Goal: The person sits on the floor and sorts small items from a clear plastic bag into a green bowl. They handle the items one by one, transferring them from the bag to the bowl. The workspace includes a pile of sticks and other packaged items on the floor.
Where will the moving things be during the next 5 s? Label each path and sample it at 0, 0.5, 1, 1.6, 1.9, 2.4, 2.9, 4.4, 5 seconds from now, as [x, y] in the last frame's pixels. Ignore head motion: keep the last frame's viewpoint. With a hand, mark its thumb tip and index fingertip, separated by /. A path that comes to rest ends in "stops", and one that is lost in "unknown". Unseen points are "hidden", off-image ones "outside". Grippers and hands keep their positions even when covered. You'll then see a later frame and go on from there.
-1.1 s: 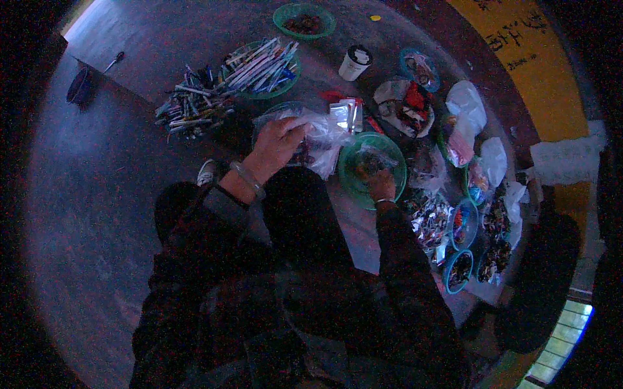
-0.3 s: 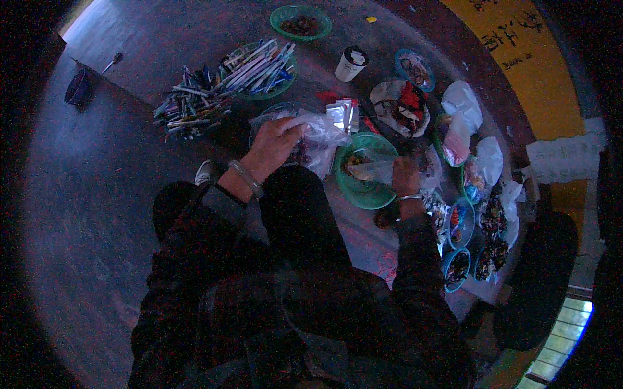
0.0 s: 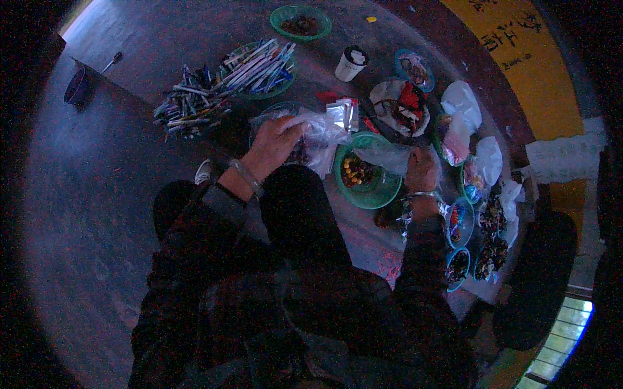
small clear plastic bag: [383, 158] [387, 148] [371, 125] [361, 125] [362, 143] [301, 137] stops
crumpled clear plastic bag: [313, 128] [297, 102] [273, 85] [260, 83] [260, 83] [258, 85] [260, 89] [253, 68] [269, 79]
clear bag of small dark items: hidden hidden hidden hidden hidden hidden hidden [278, 112] [293, 125]
left hand: [306, 128]/[306, 124] [278, 107]/[279, 100] [250, 89]/[251, 80] [239, 90]/[241, 81] [236, 92]/[238, 83] [236, 93]/[240, 84] [236, 96]/[239, 89] [240, 110]/[252, 82] [259, 103]/[264, 91]
right hand: [413, 157]/[415, 151] [417, 153]/[420, 144] [401, 129]/[404, 123] [389, 118]/[394, 104] [367, 127]/[371, 110] [305, 123]/[306, 106] [310, 158]/[308, 135] [295, 125]/[286, 111] [321, 122]/[304, 113]

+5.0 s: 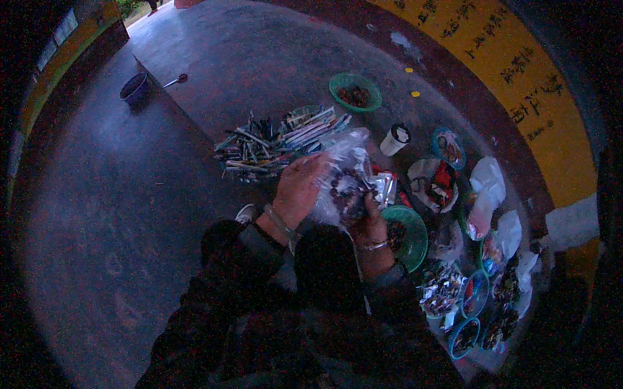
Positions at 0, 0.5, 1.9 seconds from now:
crumpled clear plastic bag: [339, 149] [344, 152] [345, 190]
clear bag of small dark items: [349, 192] [412, 240] [397, 236]
right hand: [373, 193]/[358, 182] [426, 236]/[432, 233] [406, 228]/[408, 222]

